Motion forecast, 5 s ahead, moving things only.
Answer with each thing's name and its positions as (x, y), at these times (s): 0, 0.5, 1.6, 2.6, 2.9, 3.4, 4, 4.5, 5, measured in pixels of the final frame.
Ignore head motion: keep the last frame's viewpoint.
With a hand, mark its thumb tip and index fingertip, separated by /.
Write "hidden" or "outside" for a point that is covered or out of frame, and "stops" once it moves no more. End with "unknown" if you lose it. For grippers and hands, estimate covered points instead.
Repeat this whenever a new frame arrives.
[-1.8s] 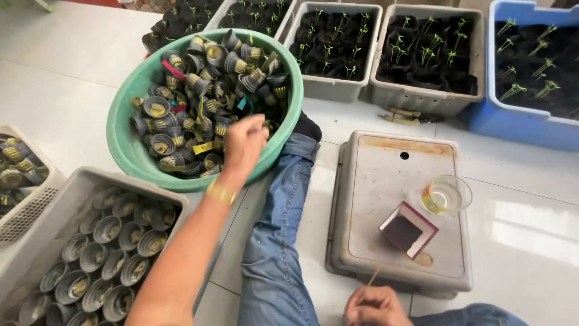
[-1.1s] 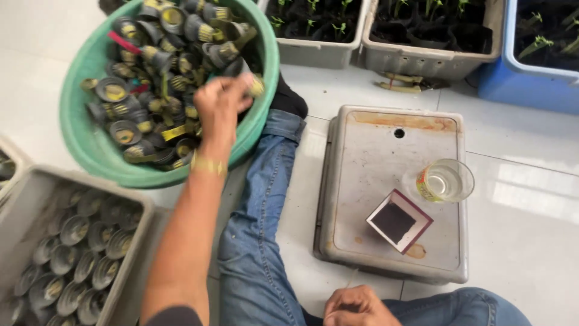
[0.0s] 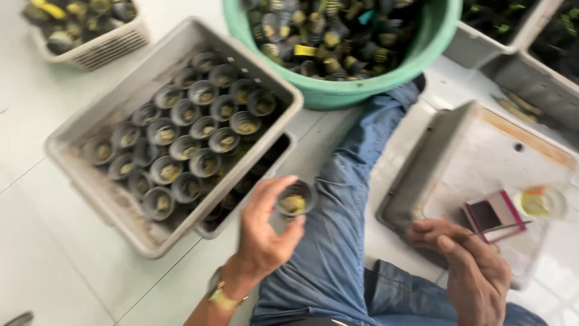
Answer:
thin wooden skewer: (475, 235) (341, 152) hidden (441, 232) (467, 223) (396, 223) (383, 219) (403, 226) (418, 218)
gray net pot with yellow wick: (295, 198) (94, 241) hidden (343, 194) (363, 185) (340, 28) (357, 17) (386, 47) (419, 217)
gray net pot with yellow wick: hidden hidden hidden hidden hidden hidden hidden (418, 31) (435, 193)
gray plastic tray of net pots: (176, 136) (176, 136) (215, 148) (188, 120) stops
left hand: (298, 216)/(292, 175) (109, 232)/(78, 224) (170, 246)/(169, 237) (354, 215)/(340, 163) (366, 201)/(367, 163) (350, 44)/outside (354, 22)/(352, 15) (390, 73)/(393, 54) (402, 228)/(441, 193)
right hand: (444, 239)/(429, 235) (331, 165)/(323, 164) (319, 163)/(311, 159) (430, 230)/(422, 216) (438, 231)/(426, 219) (381, 227)/(375, 220) (369, 218)/(363, 217) (384, 222)/(380, 216) (428, 216)/(459, 176)

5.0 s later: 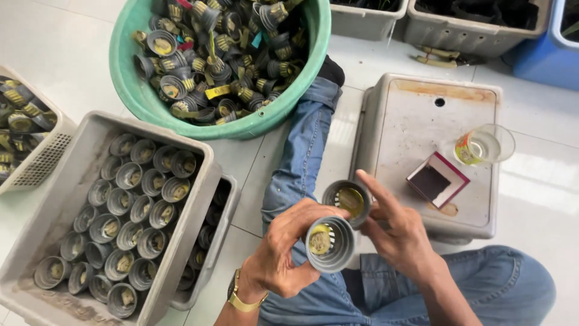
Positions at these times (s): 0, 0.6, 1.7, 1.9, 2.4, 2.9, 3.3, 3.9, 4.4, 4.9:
thin wooden skewer: (360, 219) (365, 206) (361, 224) (364, 227) (362, 236) (338, 231) (322, 215) (331, 210) (464, 295) (476, 315)
gray net pot with yellow wick: (329, 245) (315, 234) (315, 206) (322, 206) (319, 206) (269, 174) (210, 60) (263, 141) (354, 247) (372, 253)
gray net pot with yellow wick: (346, 203) (366, 217) (361, 206) (360, 209) (357, 208) (304, 166) (233, 64) hidden hidden hidden
left hand: (321, 260)/(337, 213) (327, 251)/(324, 208) (307, 219)/(330, 205) (317, 223)/(332, 213) (322, 225)/(327, 210) (290, 188)/(287, 174) (227, 70)/(217, 64) (281, 154)/(276, 139) (351, 265)/(356, 219) (364, 273)/(363, 218)
right hand: (361, 219)/(367, 172) (359, 231)/(356, 199) (367, 227)/(347, 208) (367, 231)/(350, 214) (359, 231)/(352, 223) (336, 225)/(333, 200) (313, 239)/(311, 221) (327, 244)/(336, 201) (419, 275)/(416, 265) (408, 273)/(414, 265)

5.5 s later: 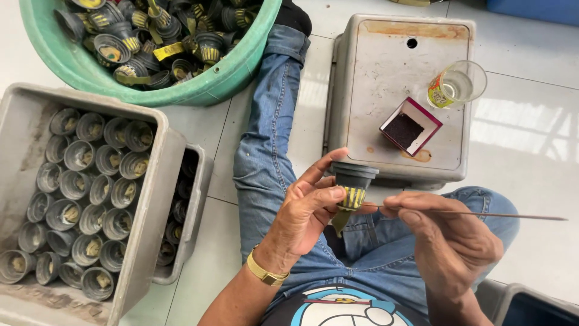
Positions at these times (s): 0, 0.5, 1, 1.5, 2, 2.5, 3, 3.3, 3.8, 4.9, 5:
thin wooden skewer: (461, 213) (462, 213) (439, 180) (469, 195) (472, 203) (461, 200) (464, 183) (473, 194) (469, 195) (483, 196) (482, 190)
gray net pot with yellow wick: (353, 183) (356, 183) (364, 189) (358, 181) (355, 183) (356, 186) (367, 185) (362, 179) (364, 183) (361, 177) (359, 176)
left hand: (337, 193)/(345, 152) (342, 190)/(351, 157) (351, 196)/(356, 164) (343, 183)/(351, 156) (351, 191)/(349, 159) (354, 192)/(349, 161) (346, 190)/(356, 164) (346, 187)/(350, 160) (349, 190)/(347, 160) (350, 187)/(350, 147) (347, 187)/(349, 149)
right hand: (411, 210)/(410, 200) (410, 212)/(411, 198) (402, 201)/(396, 191) (414, 200)/(415, 189) (417, 205)/(417, 195) (405, 205)/(405, 192) (428, 198)/(419, 193) (420, 200)/(420, 192) (416, 202)/(415, 192) (427, 198)/(427, 192) (428, 198)/(428, 191)

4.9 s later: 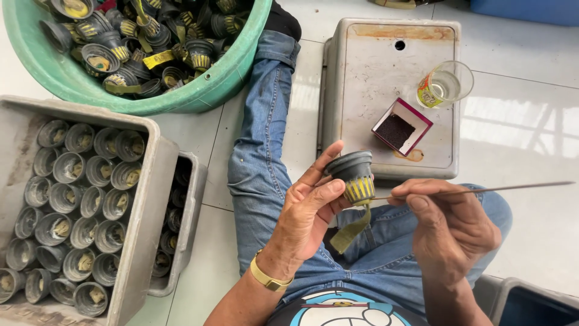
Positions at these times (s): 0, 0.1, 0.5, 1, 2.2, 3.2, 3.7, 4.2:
thin wooden skewer: (472, 191) (471, 185) (475, 196) (458, 173) (486, 195) (468, 209) (453, 214) (473, 261)
gray net pot with yellow wick: (353, 176) (351, 175) (350, 179) (370, 184) (363, 187) (356, 182) (356, 178) (380, 209)
left hand: (342, 186)/(341, 146) (339, 186)/(341, 149) (346, 189)/(342, 153) (344, 189)/(347, 154) (353, 199)/(355, 161) (363, 196)/(357, 162) (362, 201)/(356, 164) (362, 222)/(368, 182)
right hand: (418, 195)/(418, 189) (420, 195)/(419, 188) (415, 198)/(419, 190) (423, 192)/(414, 186) (429, 200)/(423, 193) (401, 200)/(407, 190) (392, 210)/(397, 203) (410, 224)/(420, 210)

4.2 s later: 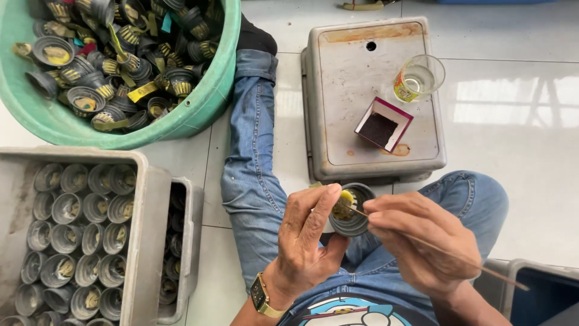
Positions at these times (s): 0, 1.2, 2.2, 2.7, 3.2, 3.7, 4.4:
thin wooden skewer: (438, 248) (423, 241) (428, 236) (426, 238) (519, 171) (461, 52) (446, 51)
gray net pot with yellow wick: (351, 209) (354, 208) (354, 208) (354, 207) (320, 184) (314, 151) (339, 179)
left hand: (339, 224)/(332, 185) (340, 218)/(342, 188) (341, 218)/(342, 187) (343, 218)/(341, 188) (318, 203)/(308, 167) (308, 165)/(309, 140) (325, 190)/(342, 170)
right hand: (378, 221)/(384, 206) (362, 216)/(371, 206) (365, 213)/(373, 202) (363, 213)/(371, 203) (451, 158)/(450, 149) (449, 56)/(447, 58) (435, 57)/(434, 57)

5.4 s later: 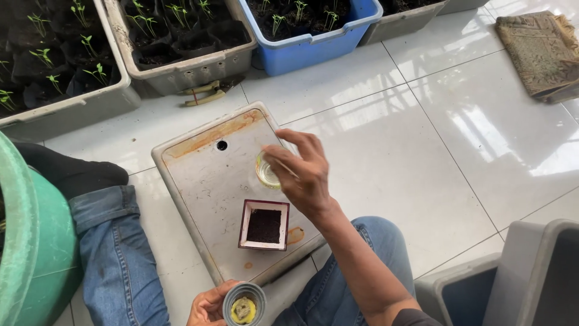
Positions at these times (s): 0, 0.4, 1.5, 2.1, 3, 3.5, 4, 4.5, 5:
thin wooden skewer: (282, 166) (291, 162) (303, 196) (271, 200) (269, 202) (269, 202) (305, 178) (281, 190) (264, 199)
gray net pot with yellow wick: (243, 306) (241, 303) (246, 294) (250, 303) (253, 307) (253, 308) (245, 297) stops
left hand: (234, 319)/(240, 285) (224, 311)/(243, 284) (238, 322)/(245, 278) outside/(247, 283) outside/(250, 287) outside/(250, 288) outside/(247, 281) stops
right hand: (265, 158)/(265, 147) (284, 152)/(283, 146) (303, 203)/(295, 199) (264, 211)/(259, 206) (264, 207)/(260, 204) (264, 207)/(260, 202) (305, 184)/(300, 180) (270, 199)/(267, 197) (254, 208)/(254, 205)

